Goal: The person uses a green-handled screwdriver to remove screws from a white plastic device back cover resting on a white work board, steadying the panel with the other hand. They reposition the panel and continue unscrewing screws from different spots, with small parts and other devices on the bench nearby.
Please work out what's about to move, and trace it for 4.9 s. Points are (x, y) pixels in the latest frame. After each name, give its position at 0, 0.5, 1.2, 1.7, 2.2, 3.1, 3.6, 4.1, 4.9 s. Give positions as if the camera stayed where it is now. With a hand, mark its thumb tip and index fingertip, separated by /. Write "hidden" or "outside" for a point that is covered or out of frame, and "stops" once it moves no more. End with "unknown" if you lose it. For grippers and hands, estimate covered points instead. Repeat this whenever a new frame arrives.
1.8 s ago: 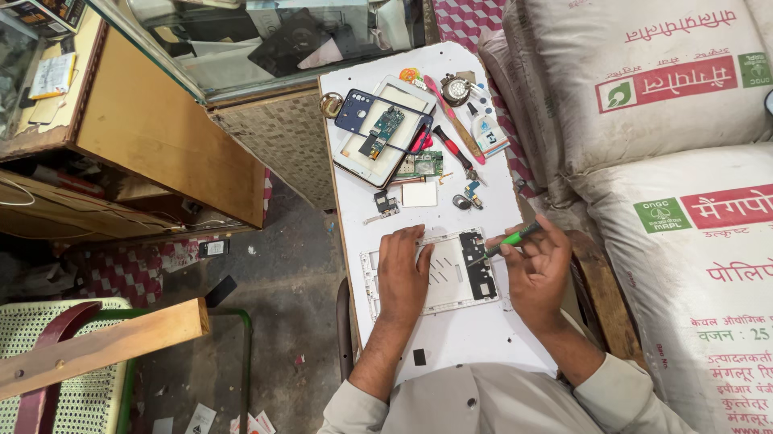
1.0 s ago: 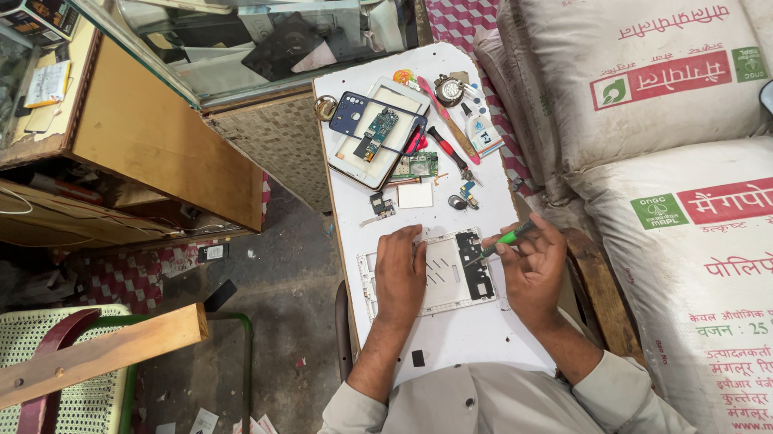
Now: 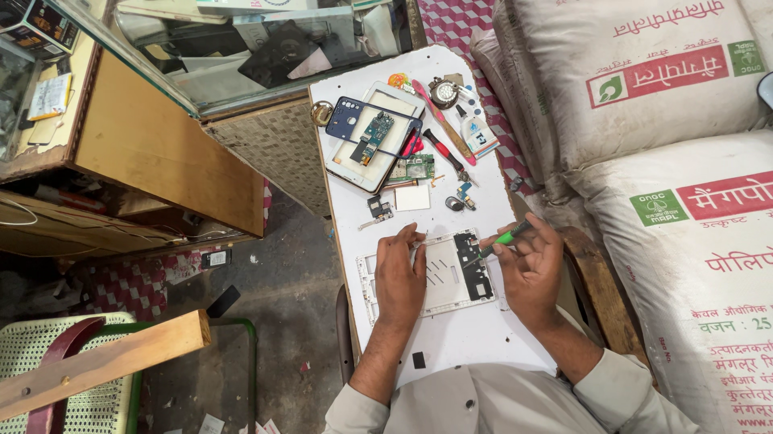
green and black screwdriver: (502, 240) (502, 239) (501, 240) (502, 240) (501, 240) (515, 237) (523, 251) (512, 260) (493, 262)
left hand: (423, 247)/(414, 225) (424, 248)/(418, 229) (426, 249)/(415, 227) (424, 249)/(409, 226) (429, 249)/(420, 229) (424, 249)/(417, 237) (481, 296)/(460, 243) stops
right hand: (495, 243)/(525, 207) (495, 243)/(523, 208) (494, 245)/(524, 212) (494, 248)/(525, 212) (495, 246)/(524, 213) (509, 243)/(545, 212) (520, 256)/(554, 234) (515, 262)/(532, 244) (490, 269)/(496, 252)

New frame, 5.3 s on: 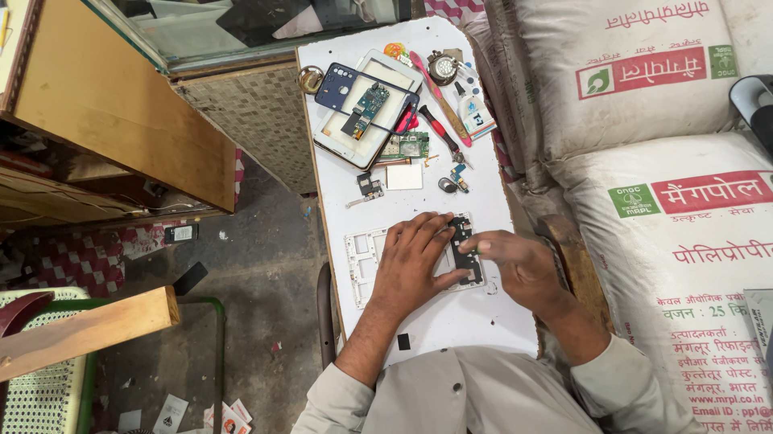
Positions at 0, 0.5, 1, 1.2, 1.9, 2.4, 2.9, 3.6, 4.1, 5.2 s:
green and black screwdriver: (477, 248) (479, 248) (483, 244) (489, 238) (492, 238) (527, 224) (545, 221) (542, 221) (507, 231) (507, 233)
left hand: (464, 276)/(449, 232) (463, 274)/(450, 231) (462, 271)/(450, 231) (462, 270)/(449, 230) (460, 267)/(450, 229) (458, 264)/(458, 240) (467, 260)/(469, 253) (465, 250)/(463, 247) (405, 208)/(404, 204) (399, 295)/(396, 291)
right hand: (486, 251)/(480, 246) (486, 250)/(481, 237) (485, 247)/(483, 227) (491, 249)/(500, 226) (493, 244)/(504, 225) (526, 231)/(565, 202) (538, 225)/(584, 200) (536, 227)/(581, 203) (501, 237)/(536, 209) (501, 240)/(538, 211)

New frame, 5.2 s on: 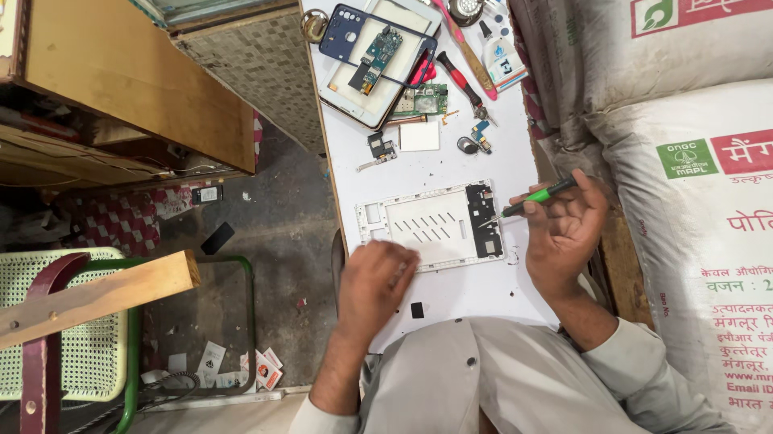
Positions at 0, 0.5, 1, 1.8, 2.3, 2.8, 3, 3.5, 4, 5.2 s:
left hand: (416, 262)/(413, 258) (434, 280)/(429, 274) (437, 275)/(436, 272) (416, 182)/(414, 177) (419, 184)/(413, 182) (429, 175)/(422, 171) (425, 178)/(416, 171) (437, 181)/(422, 173) (431, 170)/(424, 166) (420, 181)/(414, 173)
right hand: (529, 205)/(573, 173) (526, 205)/(572, 172) (524, 206)/(569, 174) (527, 206)/(571, 171) (524, 207)/(568, 173) (519, 206)/(561, 172) stops

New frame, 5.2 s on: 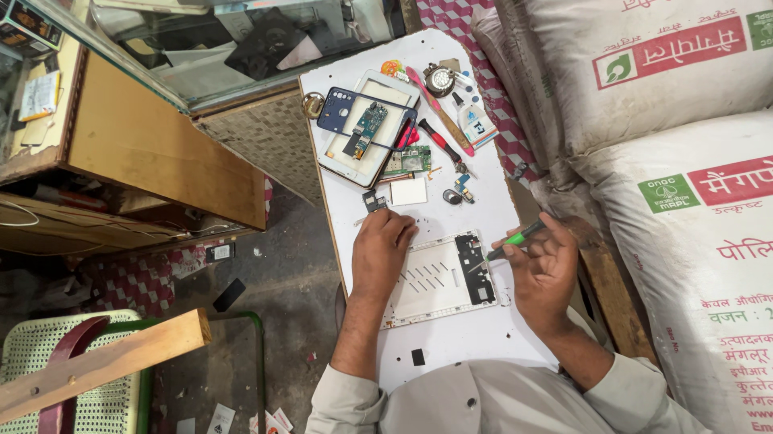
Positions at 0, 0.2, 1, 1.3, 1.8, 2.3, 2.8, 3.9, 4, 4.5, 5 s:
green and black screwdriver: (512, 241) (513, 241) (513, 241) (514, 239) (514, 239) (535, 233) (529, 235) (549, 224) (550, 223) (546, 224) (531, 232)
left hand: (415, 230)/(409, 223) (428, 235)/(413, 224) (408, 224)/(401, 222) (412, 225)/(407, 220) (403, 224)/(400, 219) (394, 362)/(386, 356) (414, 387)/(415, 374) (370, 358)/(379, 362) (374, 360)/(377, 359) (385, 381)/(377, 375) (365, 379)/(357, 373)
right hand: (508, 249)/(539, 215) (509, 248)/(541, 214) (508, 249)/(541, 215) (507, 248)/(541, 214) (509, 247)/(542, 211) (529, 241)/(571, 213) (523, 241)/(564, 214) (548, 237)/(585, 204) (548, 237)/(585, 203) (545, 238)/(580, 204) (522, 235)/(563, 208)

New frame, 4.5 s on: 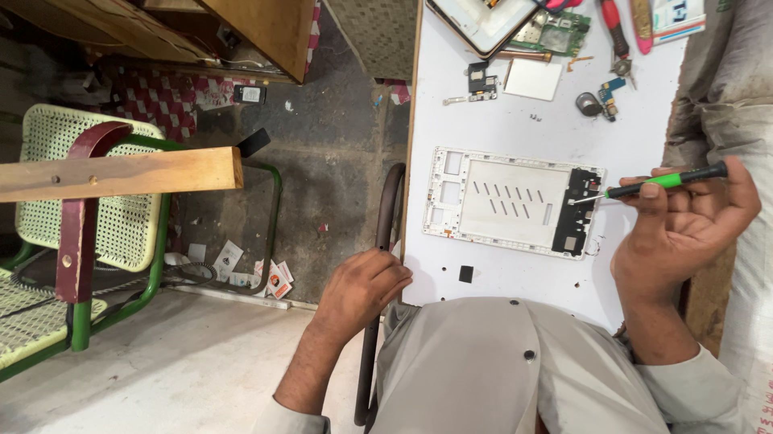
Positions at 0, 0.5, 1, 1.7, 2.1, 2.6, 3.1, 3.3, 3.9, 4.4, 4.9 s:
green and black screwdriver: (657, 182) (636, 186) (637, 194) (611, 187) (610, 186) (610, 185) (597, 186) (588, 187) stops
left hand: (408, 283)/(402, 276) (388, 275)/(382, 266) (401, 228)/(388, 203) (540, 241)/(550, 202) (544, 238)/(550, 201) (547, 238)/(550, 199) (544, 237)/(550, 179) (543, 237)/(546, 169) (542, 238)/(546, 163) (541, 238)/(542, 180) (541, 235)/(541, 182)
right hand: (646, 198)/(718, 172) (625, 186)/(695, 171) (624, 198)/(702, 179) (606, 192)/(656, 178) (602, 189)/(652, 181) (597, 189)/(646, 182) (580, 185)/(619, 186) (577, 190)/(612, 186) (578, 190)/(612, 188) (575, 189)/(614, 185) (573, 189)/(610, 182)

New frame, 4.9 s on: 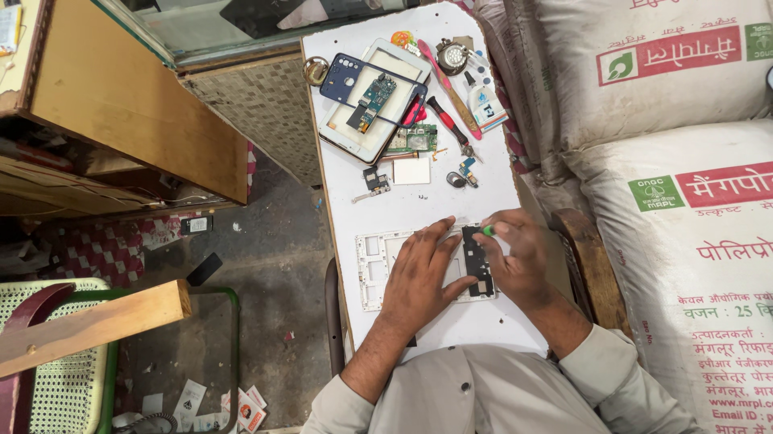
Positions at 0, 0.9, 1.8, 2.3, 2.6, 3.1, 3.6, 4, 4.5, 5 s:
left hand: (473, 282)/(457, 238) (473, 279)/(466, 242) (472, 278)/(465, 241) (472, 278)/(466, 241) (471, 278)/(465, 241) (472, 278)/(465, 241) (472, 277)/(466, 239) (473, 276)/(466, 239) (471, 272)/(466, 241) (473, 247)/(465, 232)
right hand: (481, 236)/(497, 225) (488, 237)/(510, 219) (493, 231)/(506, 212) (488, 233)/(502, 217) (483, 235)/(505, 220) (480, 233)/(503, 218) (478, 238)/(503, 216) (485, 233)/(498, 212) (491, 237)/(510, 215) (488, 239)/(509, 223)

